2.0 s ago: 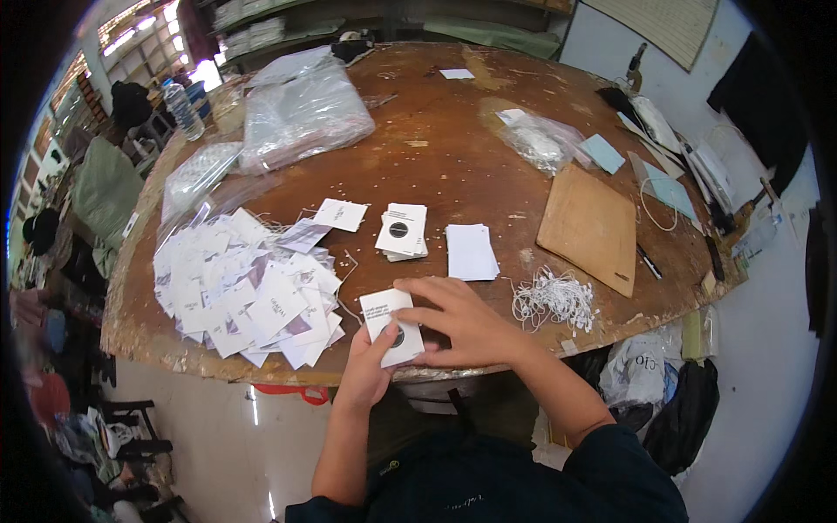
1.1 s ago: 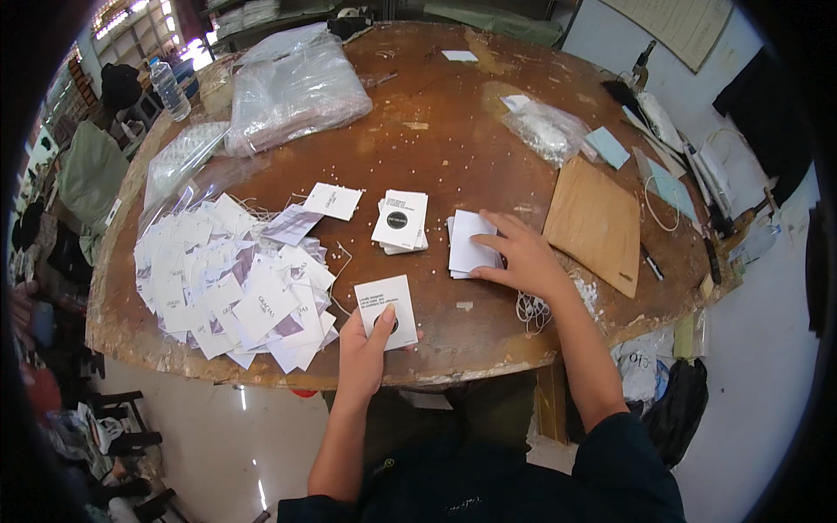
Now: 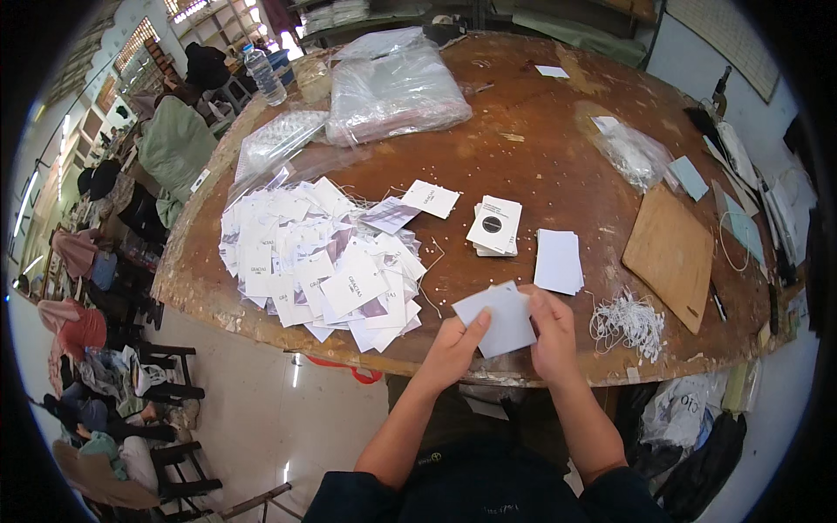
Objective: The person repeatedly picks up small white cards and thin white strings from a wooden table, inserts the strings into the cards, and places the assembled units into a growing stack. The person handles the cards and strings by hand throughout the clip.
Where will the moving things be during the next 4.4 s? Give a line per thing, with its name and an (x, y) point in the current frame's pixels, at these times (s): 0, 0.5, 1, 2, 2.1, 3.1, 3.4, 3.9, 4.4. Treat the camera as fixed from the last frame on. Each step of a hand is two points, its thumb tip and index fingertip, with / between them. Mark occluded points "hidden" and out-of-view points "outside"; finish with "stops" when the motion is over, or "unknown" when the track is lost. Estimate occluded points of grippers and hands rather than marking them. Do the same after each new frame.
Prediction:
printed tag card with black circle: hidden (504, 285) (498, 286) (517, 312) (518, 312) (523, 306) (492, 303) (439, 298) (348, 268)
blank white card: (497, 319) (495, 319) (494, 323) (490, 334) (490, 335) (493, 332) (482, 328) (463, 330) hidden
thin white string: hidden hidden hidden hidden hidden (530, 313) (516, 298) (493, 275) hidden
left hand: (484, 310)/(497, 311) (489, 309)/(489, 294) (488, 317)/(490, 302) (487, 318)/(489, 308) (487, 318)/(490, 308) (494, 317)/(494, 306) (491, 322)/(490, 306) (437, 318)/(457, 303) (430, 294)/(417, 269)
right hand: (530, 296)/(508, 301) (518, 297)/(503, 297) (525, 291)/(504, 295) (592, 299)/(594, 291) (593, 299)/(593, 291) (538, 312)/(539, 311) (511, 301)/(516, 300) (508, 250)/(514, 268) (493, 251)/(504, 215)

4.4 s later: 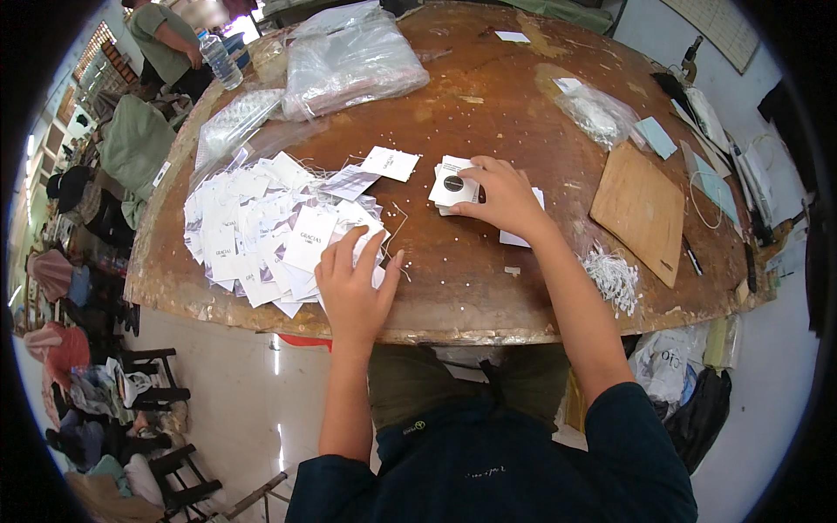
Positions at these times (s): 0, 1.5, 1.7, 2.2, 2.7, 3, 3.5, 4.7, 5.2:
printed tag card with black circle: (454, 183) (448, 274) (458, 270) (485, 258) (475, 260) (483, 262) (485, 264) (484, 269) (532, 305)
blank white card: (521, 222) (486, 267) (459, 286) (456, 280) (448, 282) (454, 283) (453, 285) (451, 289) (490, 315)
thin white string: hidden hidden hidden hidden hidden hidden hidden (588, 233) (513, 268)
left hand: (396, 258)/(380, 233) (436, 261)/(453, 254) (445, 266)/(456, 257) (448, 268)/(456, 261) (439, 271)/(441, 265) (443, 271)/(447, 267) (443, 270)/(446, 265) (443, 278)/(447, 272) (483, 301)/(491, 280)
right hand: (457, 211)/(466, 175) (502, 301)/(493, 239) (468, 314)/(459, 248) (495, 243)/(482, 242) (544, 266)/(547, 255) (576, 267)/(570, 254) (603, 242)/(599, 236) (605, 238)/(603, 223) (554, 250)/(543, 233)

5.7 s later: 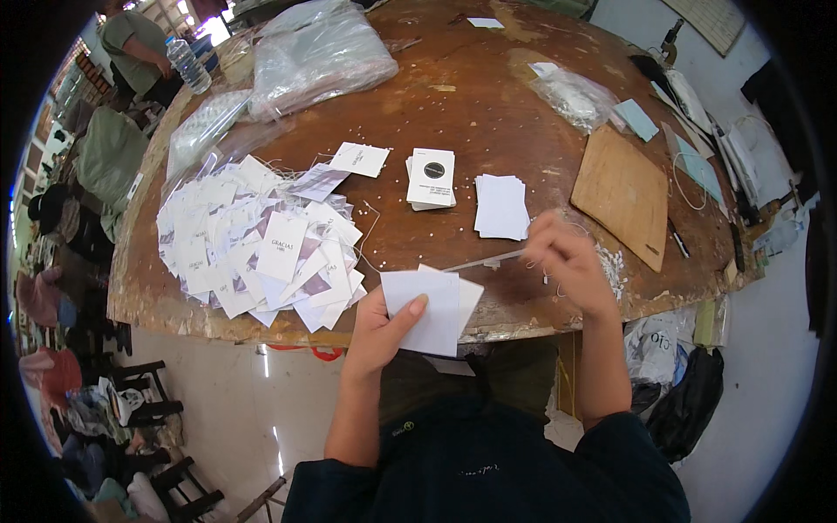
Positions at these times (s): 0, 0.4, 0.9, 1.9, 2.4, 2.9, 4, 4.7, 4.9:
printed tag card with black circle: (468, 297) (430, 245) (411, 250) (372, 261) (305, 233) stops
printed tag card with black circle: (432, 175) (432, 175) (432, 175) (432, 175) (433, 172) (435, 246) (408, 282) (431, 250) (456, 257)
blank white card: (424, 311) (430, 283) (429, 282) (401, 291) hidden hidden hidden hidden hidden
blank white card: (501, 205) (501, 205) (501, 205) (501, 205) (501, 205) (501, 205) (502, 194) (440, 288) (434, 288)
thin white string: (485, 261) (459, 261) (450, 244) (432, 214) hidden hidden hidden hidden hidden
left hand: (422, 299)/(430, 285) (425, 275)/(424, 258) (427, 279)/(420, 257) (365, 280)/(379, 256) (355, 263)/(333, 236) (440, 282)/(424, 237) (397, 263)/(407, 243) (437, 274)/(448, 266) (431, 271)/(441, 265)
right hand: (530, 251)/(528, 251) (468, 260)/(470, 254) (456, 257)/(460, 255) (464, 175)/(469, 189) (440, 196)/(446, 160) (441, 275)/(443, 238) (505, 232)/(517, 188) (470, 254)/(455, 257) (473, 251)/(457, 260)

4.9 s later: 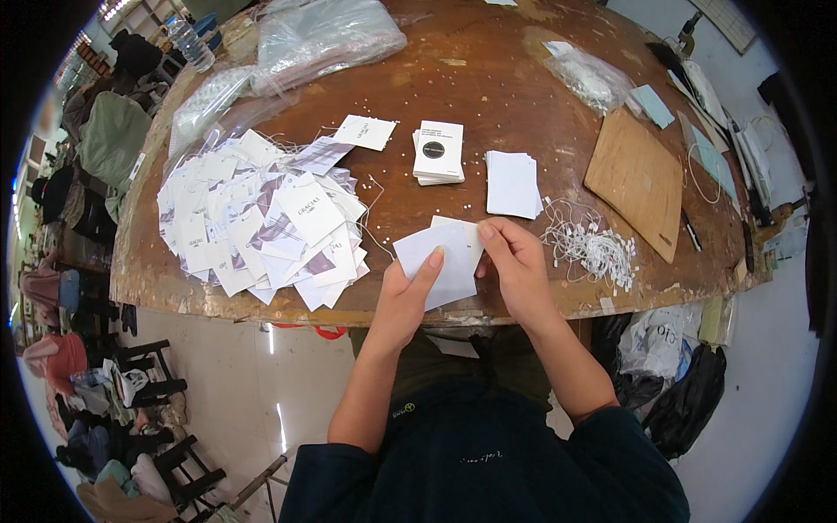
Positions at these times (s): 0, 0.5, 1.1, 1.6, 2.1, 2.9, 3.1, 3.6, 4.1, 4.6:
printed tag card with black circle: (463, 235) (449, 222) (446, 223) (455, 242) (454, 245) (451, 228) (461, 249) (431, 246) (285, 186) (285, 186)
blank white card: (438, 267) (441, 265) (446, 265) (441, 264) (438, 266) (459, 266) (469, 260) (467, 289) hidden hidden
thin white string: hidden hidden hidden hidden (614, 205) (478, 265) (466, 286) (483, 219) hidden hidden
left hand: (436, 249)/(447, 243) (439, 249)/(443, 243) (439, 252)/(440, 245) (424, 250)/(421, 240) (421, 252)/(420, 241) (447, 256)/(444, 246) (448, 264)/(448, 242) (410, 263)/(429, 246) (370, 237)/(343, 201) (378, 234)/(382, 203)
right hand: (480, 229)/(464, 238) (480, 230)/(463, 240) (484, 234)/(471, 237) (577, 203)/(573, 197) (615, 192)/(612, 183) (486, 237)/(486, 235) (474, 234)/(470, 232) (501, 189)/(504, 202) (443, 183)/(447, 138) (454, 199)/(449, 144)

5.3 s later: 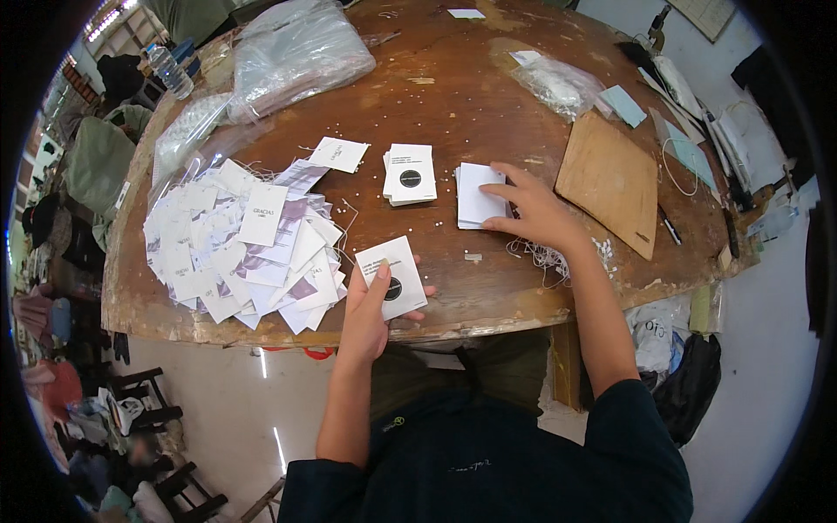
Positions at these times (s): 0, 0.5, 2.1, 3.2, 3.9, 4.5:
printed tag card with black circle: (392, 277) (399, 244) (445, 245) (504, 311) (401, 240) (377, 261)
blank white card: (479, 195) (418, 296) (420, 282) (468, 323) (406, 276) (408, 297)
thin white string: hidden hidden hidden (512, 251) (465, 240) (428, 231)
left hand: (380, 261)/(389, 248) (351, 254)/(392, 240) (415, 266)/(417, 252) (463, 309)/(466, 281) (409, 268)/(404, 247) (382, 283)/(394, 268)
right hand: (489, 228)/(487, 187) (451, 321)/(428, 260) (438, 253)/(434, 255) (553, 188)/(550, 176) (430, 248)/(432, 244) (440, 199)/(446, 216)

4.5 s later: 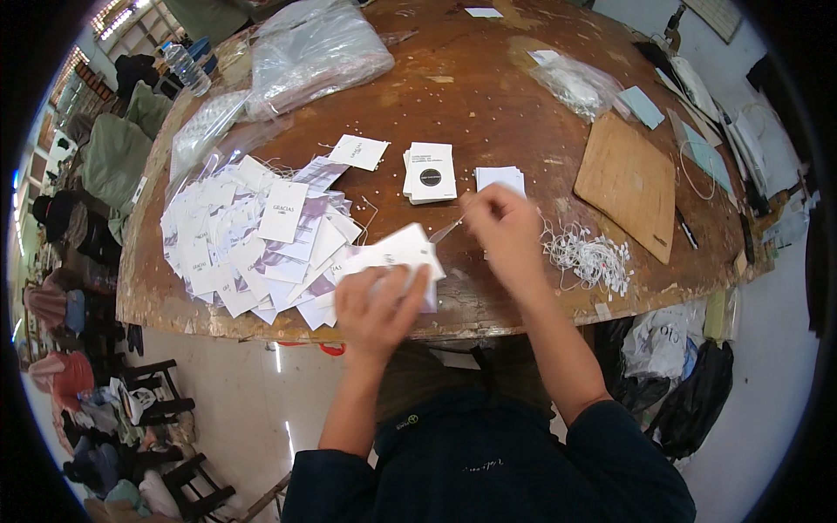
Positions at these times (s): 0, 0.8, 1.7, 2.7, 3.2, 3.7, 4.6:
printed tag card with black circle: (396, 259) (285, 212) stops
printed tag card with black circle: (432, 173) (412, 216) (413, 261) (421, 233) (456, 248) (469, 260) (467, 245)
blank white card: (501, 180) (501, 180) (482, 212) (425, 276) (423, 275) (435, 284) (438, 273)
thin white string: hidden hidden hidden hidden hidden (592, 199) (484, 234)
left hand: (400, 281)/(413, 266) (377, 252)/(383, 225) (393, 252)/(414, 240) (417, 262)/(427, 250) (417, 262)/(426, 250) (429, 272)/(438, 262) (434, 264)/(435, 239)
right hand: (460, 198)/(465, 215) (429, 262)/(421, 198) (493, 261)/(493, 194) (458, 236)/(447, 240) (511, 215)/(518, 205) (587, 200)/(585, 187) (504, 237)/(502, 238)

